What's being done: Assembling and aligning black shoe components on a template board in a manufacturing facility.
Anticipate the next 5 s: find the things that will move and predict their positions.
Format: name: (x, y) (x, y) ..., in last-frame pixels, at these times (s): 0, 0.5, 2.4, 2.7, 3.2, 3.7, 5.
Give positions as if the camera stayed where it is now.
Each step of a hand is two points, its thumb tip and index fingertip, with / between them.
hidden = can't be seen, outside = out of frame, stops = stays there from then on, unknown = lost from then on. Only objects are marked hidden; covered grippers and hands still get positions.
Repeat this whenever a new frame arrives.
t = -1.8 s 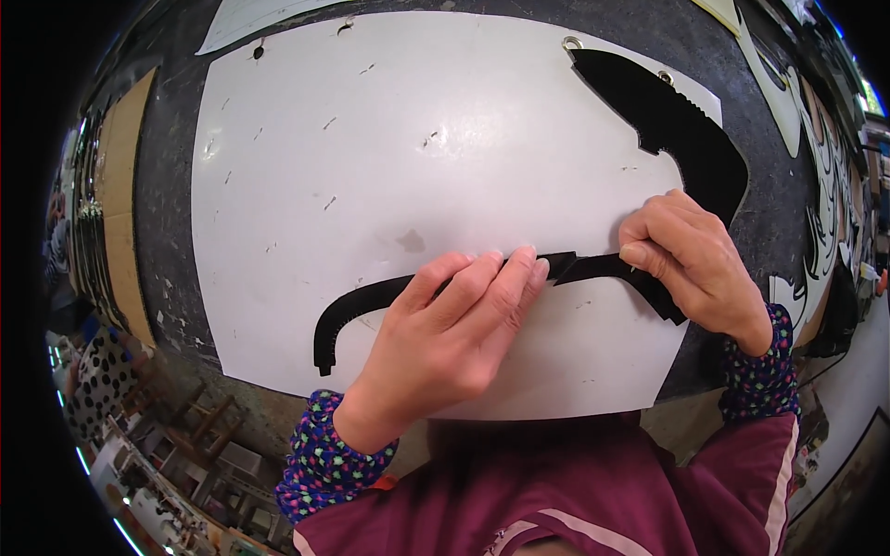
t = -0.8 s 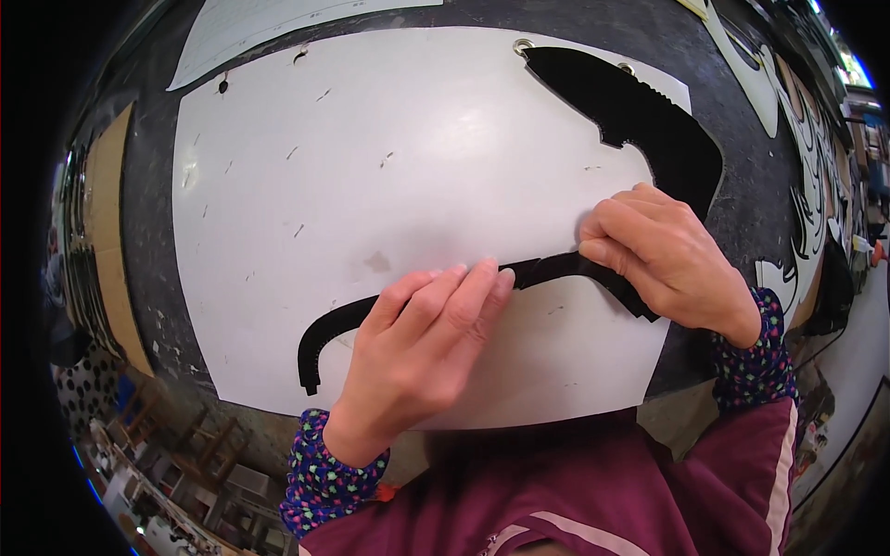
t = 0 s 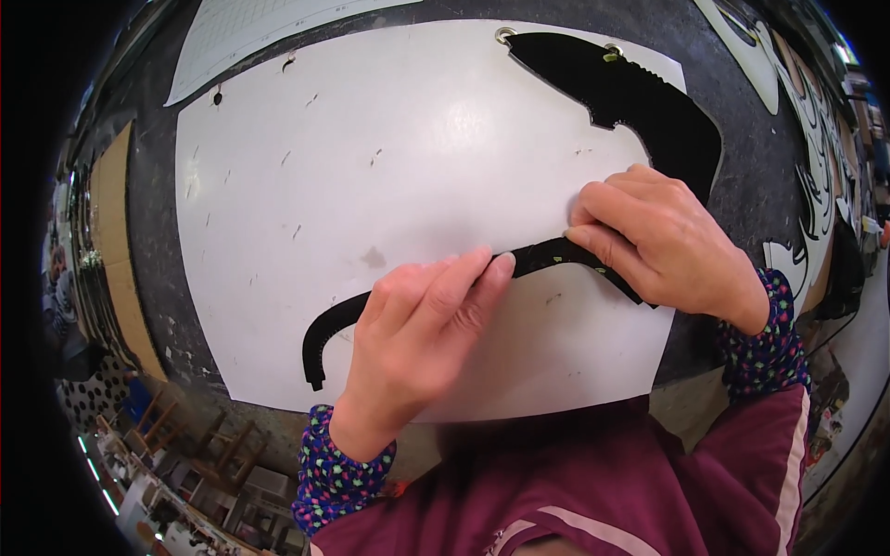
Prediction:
large black curved shoe panel: (673, 129) (677, 135) (628, 104) hidden hidden hidden hidden
thin black curved strip: (387, 295) (376, 295) (359, 286) (462, 266) hidden hidden hidden
left hand: (469, 295)/(494, 261) (459, 286)/(493, 248) (487, 129)/(519, 55) (317, 255)/(300, 196) (346, 252)/(346, 212) (322, 241)/(319, 187) (102, 264)/(100, 257)
right hand: (578, 236)/(595, 228) (577, 233)/(595, 224) (643, 105)/(658, 61) unknown

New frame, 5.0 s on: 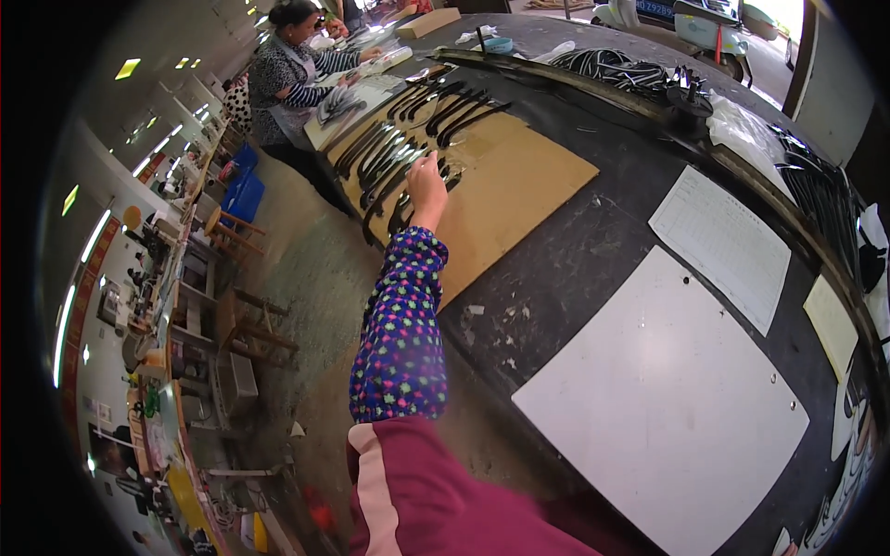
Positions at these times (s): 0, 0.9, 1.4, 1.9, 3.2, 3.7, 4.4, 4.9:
thin black curved strip: hidden hidden (444, 118) (666, 203) (689, 399) (672, 457) (652, 448) (647, 464)
thin black curved strip: hidden hidden (443, 119) (663, 200) (687, 383) (673, 394) stops
left hand: (433, 163)/(433, 157) (443, 146)/(443, 145) (439, 128)/(440, 127) (661, 213)/(653, 179) (669, 397)/(693, 389) (663, 472)/(689, 463) (664, 485)/(691, 477) (661, 493)/(681, 488)

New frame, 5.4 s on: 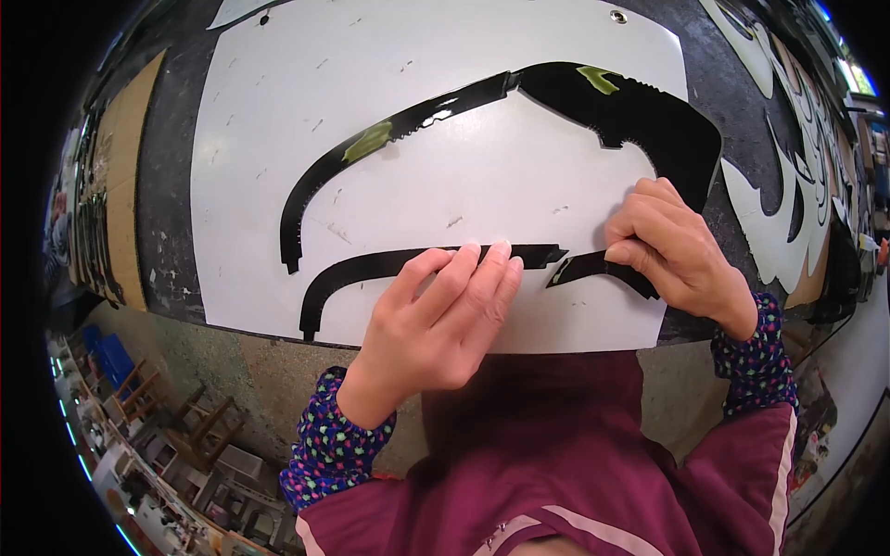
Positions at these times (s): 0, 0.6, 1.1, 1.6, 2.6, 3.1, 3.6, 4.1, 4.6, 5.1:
large black curved shoe panel: (670, 132) (673, 134) (676, 136) (677, 138) (681, 143) (683, 145) (686, 147) (686, 143) (681, 141) (696, 163)
left hand: (483, 286)/(508, 261) (483, 288)/(512, 260) (483, 289)/(513, 261) (485, 292)/(508, 262) (484, 285)/(512, 260) (492, 287)/(532, 261) (494, 282)/(528, 264) (486, 287)/(526, 269) (504, 276)/(515, 258) (480, 277)/(532, 237)

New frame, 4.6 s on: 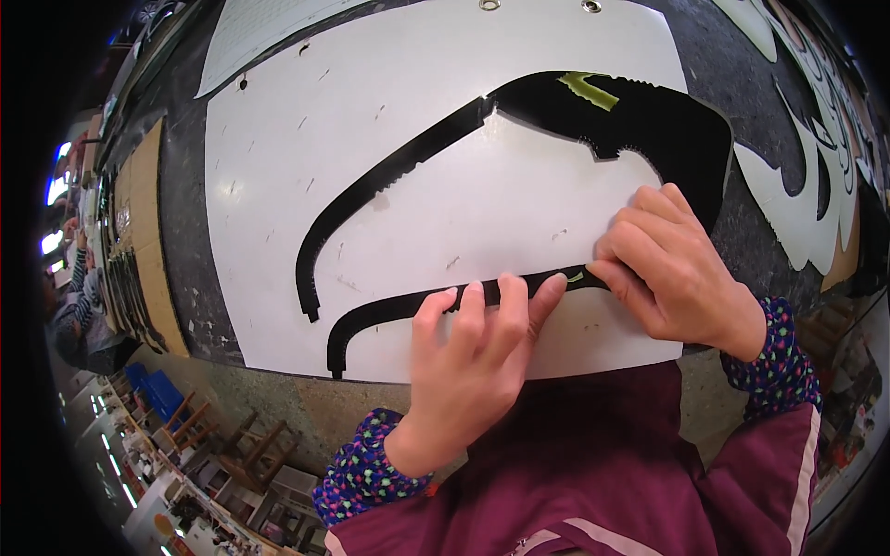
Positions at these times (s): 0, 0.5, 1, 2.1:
thin black curved strip: (420, 303) (405, 293) (390, 288) (470, 170)
large black curved shoe panel: (680, 135) (699, 157) (703, 159) hidden
left hand: (517, 301)/(525, 283) (494, 305)/(539, 260) (466, 303)/(498, 262) (372, 206)/(358, 189)
right hand: (599, 267)/(620, 262) (595, 256)/(594, 233) (588, 208)/(553, 168) unknown

